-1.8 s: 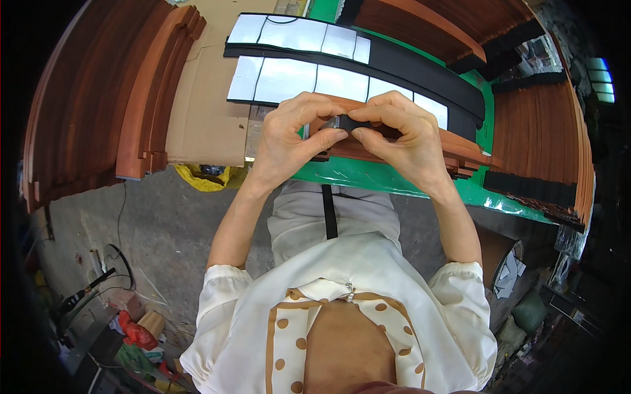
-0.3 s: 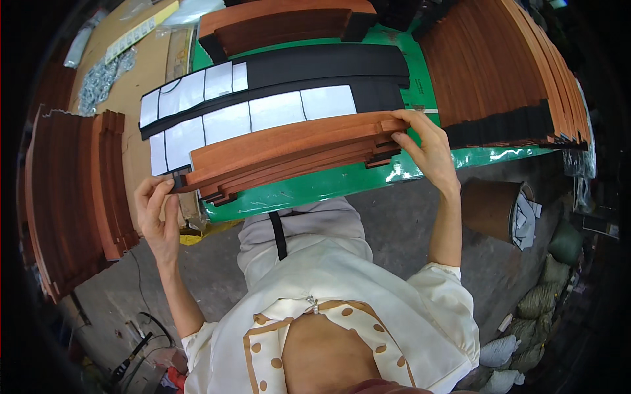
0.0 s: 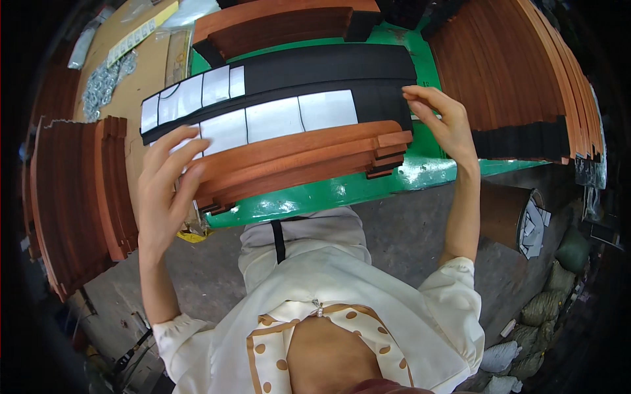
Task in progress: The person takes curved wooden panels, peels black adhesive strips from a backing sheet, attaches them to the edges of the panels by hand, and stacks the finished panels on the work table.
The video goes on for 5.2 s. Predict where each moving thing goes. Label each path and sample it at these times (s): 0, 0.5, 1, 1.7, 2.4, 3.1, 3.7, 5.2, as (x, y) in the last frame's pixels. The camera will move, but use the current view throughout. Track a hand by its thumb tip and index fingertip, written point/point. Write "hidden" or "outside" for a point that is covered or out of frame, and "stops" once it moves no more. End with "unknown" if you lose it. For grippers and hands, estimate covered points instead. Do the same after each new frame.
curved wooden panel: (296, 156) (296, 156) (296, 156) (296, 156) (296, 156) (296, 156) (296, 156) (284, 161)
black adhesive strip: hidden hidden hidden hidden (355, 99) (356, 97) (375, 91) (414, 148)
left hand: (196, 167)/(200, 145) (309, 136)/(329, 124) (309, 132)/(333, 123) (310, 130)/(344, 123) (311, 127)/(347, 119) (315, 123)/(349, 118) (370, 103)/(369, 95) (367, 150)/(365, 134)
right hand: (411, 107)/(406, 89) (371, 108)/(352, 95) (373, 111)/(349, 97) (375, 110)/(352, 98) (372, 108)/(356, 89) (364, 98)/(358, 90) (384, 117)/(395, 75) (418, 160)/(420, 141)

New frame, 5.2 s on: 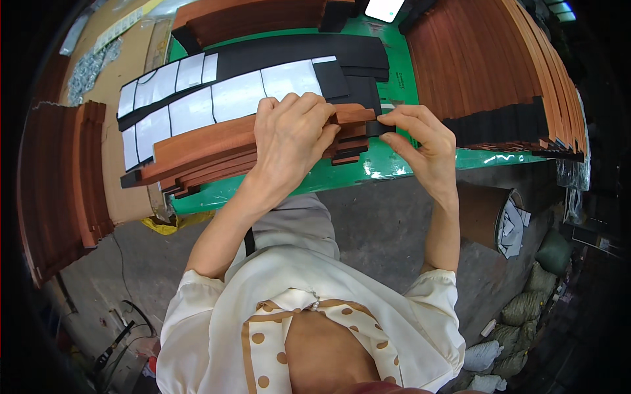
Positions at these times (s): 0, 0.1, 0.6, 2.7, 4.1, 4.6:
curved wooden panel: (246, 140) (244, 140) (240, 140) (242, 140) (256, 130) (247, 132)
black adhesive strip: (378, 128) (369, 124) (354, 123) (355, 121) (378, 118) hidden
right hand: (383, 141)/(384, 120) (379, 134)/(378, 114) (367, 128)/(364, 111) (374, 123)/(373, 110) (402, 104)/(390, 100) (404, 118)/(397, 105)

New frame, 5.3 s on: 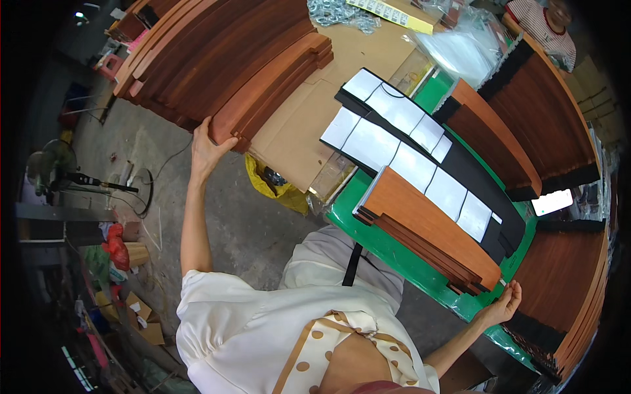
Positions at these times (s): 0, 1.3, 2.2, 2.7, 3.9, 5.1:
curved wooden panel: (261, 84) (441, 231) (433, 240) (433, 240) (436, 232) (435, 235)
black adhesive strip: hidden hidden (446, 145) (460, 133) (406, 203) (403, 202)
left hand: (234, 139)/(208, 117) (391, 204)/(398, 180) (423, 174)/(434, 171) (437, 139)/(442, 136) (388, 208)/(396, 185) (388, 204)/(400, 190)
right hand: (512, 289)/(515, 283) (469, 264)/(482, 247) (448, 148)/(447, 143) (465, 138)/(464, 140) (407, 215)/(415, 198) (414, 215)/(422, 198)

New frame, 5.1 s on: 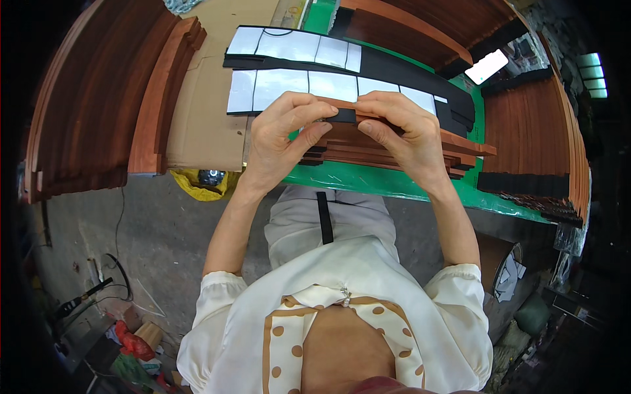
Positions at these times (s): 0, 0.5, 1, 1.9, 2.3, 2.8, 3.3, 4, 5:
curved wooden panel: (394, 133) (411, 127) (430, 140) stops
black adhesive strip: hidden hidden (443, 105) (441, 112) (487, 100) (497, 128) (502, 150) (482, 150) (476, 149)
left hand: (327, 129)/(332, 108) (316, 132)/(323, 111) (382, 91)/(393, 88) (403, 135)/(422, 133) (460, 95)/(460, 90) (487, 116)/(479, 112) (497, 145)/(485, 127) (465, 153)/(467, 142) (469, 154)/(469, 141)
right hand: (361, 125)/(360, 105) (415, 114)/(415, 85) (444, 117)/(438, 106) (437, 120)/(441, 111) (482, 104)/(485, 100) (500, 144)/(514, 121) (505, 158)/(513, 153) (486, 159)/(489, 148) (481, 155)/(481, 146)

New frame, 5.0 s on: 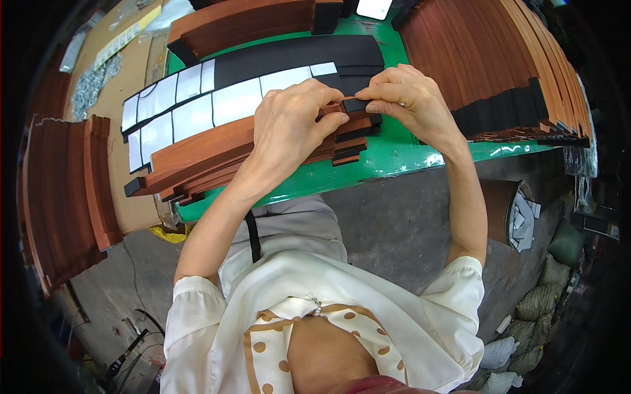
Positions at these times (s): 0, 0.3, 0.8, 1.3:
right hand: (368, 108)/(363, 97) (369, 110)/(364, 96) (385, 108)/(379, 89) (380, 107)/(377, 93)

